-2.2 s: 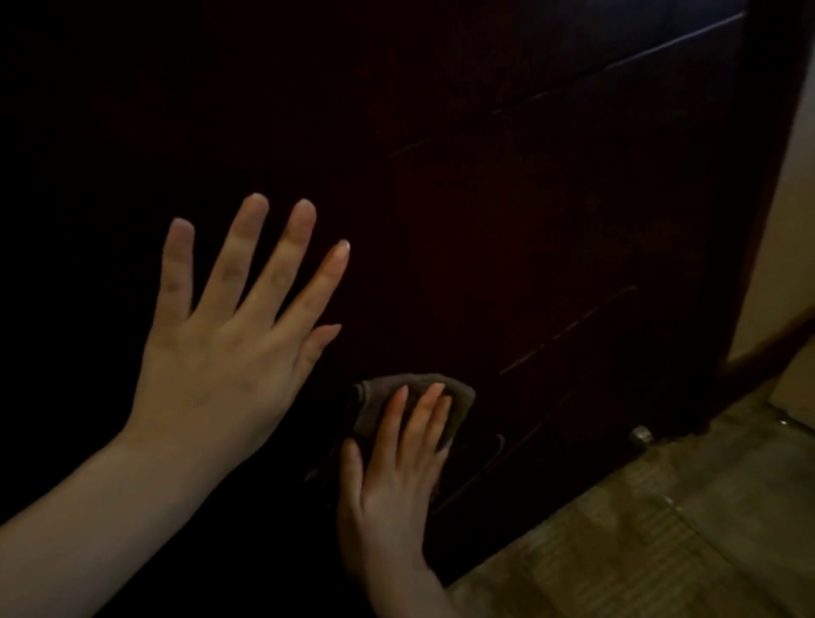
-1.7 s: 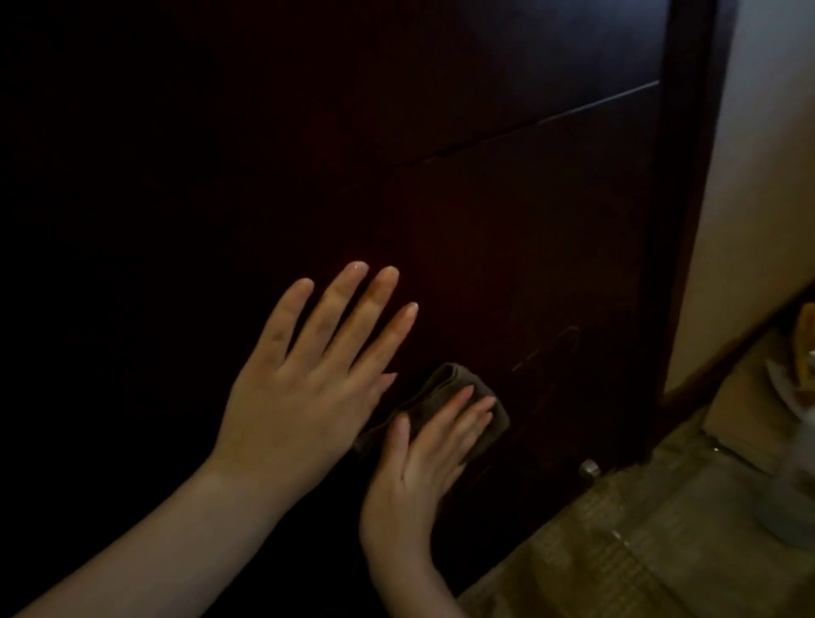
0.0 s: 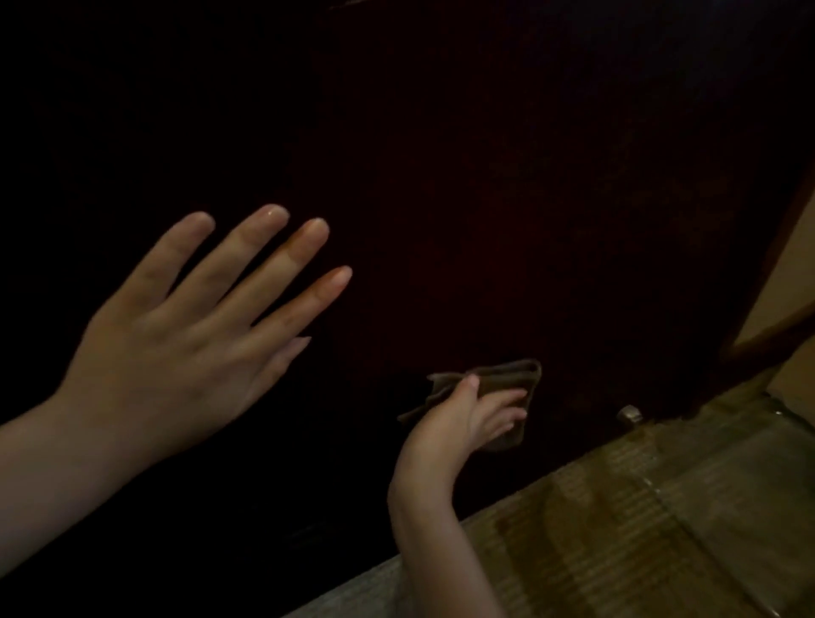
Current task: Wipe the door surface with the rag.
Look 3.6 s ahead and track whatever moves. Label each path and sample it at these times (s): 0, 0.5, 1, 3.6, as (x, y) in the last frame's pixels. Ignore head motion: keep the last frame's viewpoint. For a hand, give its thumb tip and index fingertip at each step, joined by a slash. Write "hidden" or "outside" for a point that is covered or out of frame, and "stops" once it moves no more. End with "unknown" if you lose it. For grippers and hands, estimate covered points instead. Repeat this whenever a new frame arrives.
folded gray-brown rag: (484, 400) (448, 424) (409, 450) (600, 354)
left hand: (303, 323)/(337, 249) (265, 346)/(290, 280) (191, 389)/(202, 324) (486, 369)/(556, 318)

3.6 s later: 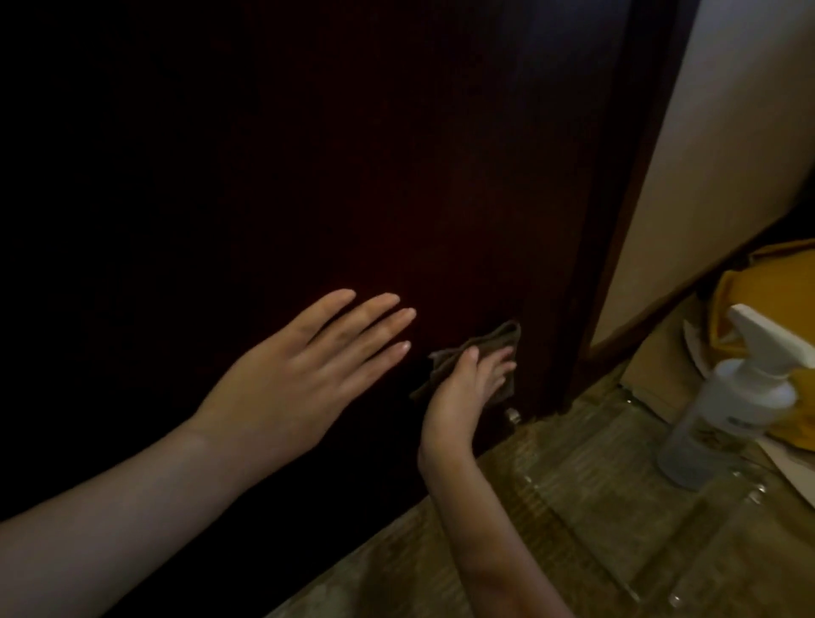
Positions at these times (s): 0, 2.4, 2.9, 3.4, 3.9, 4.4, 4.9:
folded gray-brown rag: (475, 363) hidden hidden outside outside outside hidden
left hand: (352, 392)/(414, 335) outside outside outside outside outside unknown

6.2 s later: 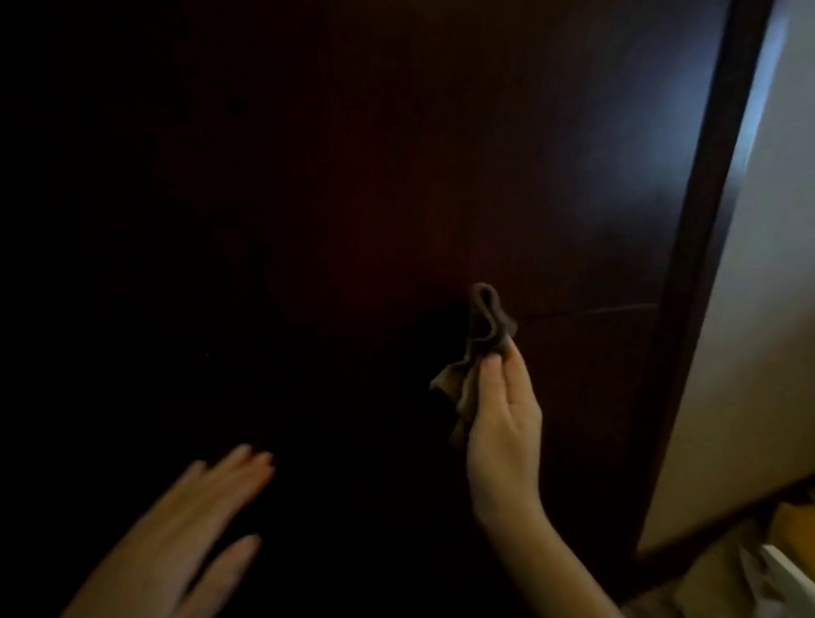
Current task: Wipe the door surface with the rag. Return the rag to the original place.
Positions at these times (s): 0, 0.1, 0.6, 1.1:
folded gray-brown rag: (475, 361) (494, 439) outside outside
left hand: (295, 521)/(304, 445) (440, 532)/(430, 443) outside outside
right hand: (498, 355)/(492, 313) (515, 412)/(499, 384) outside outside

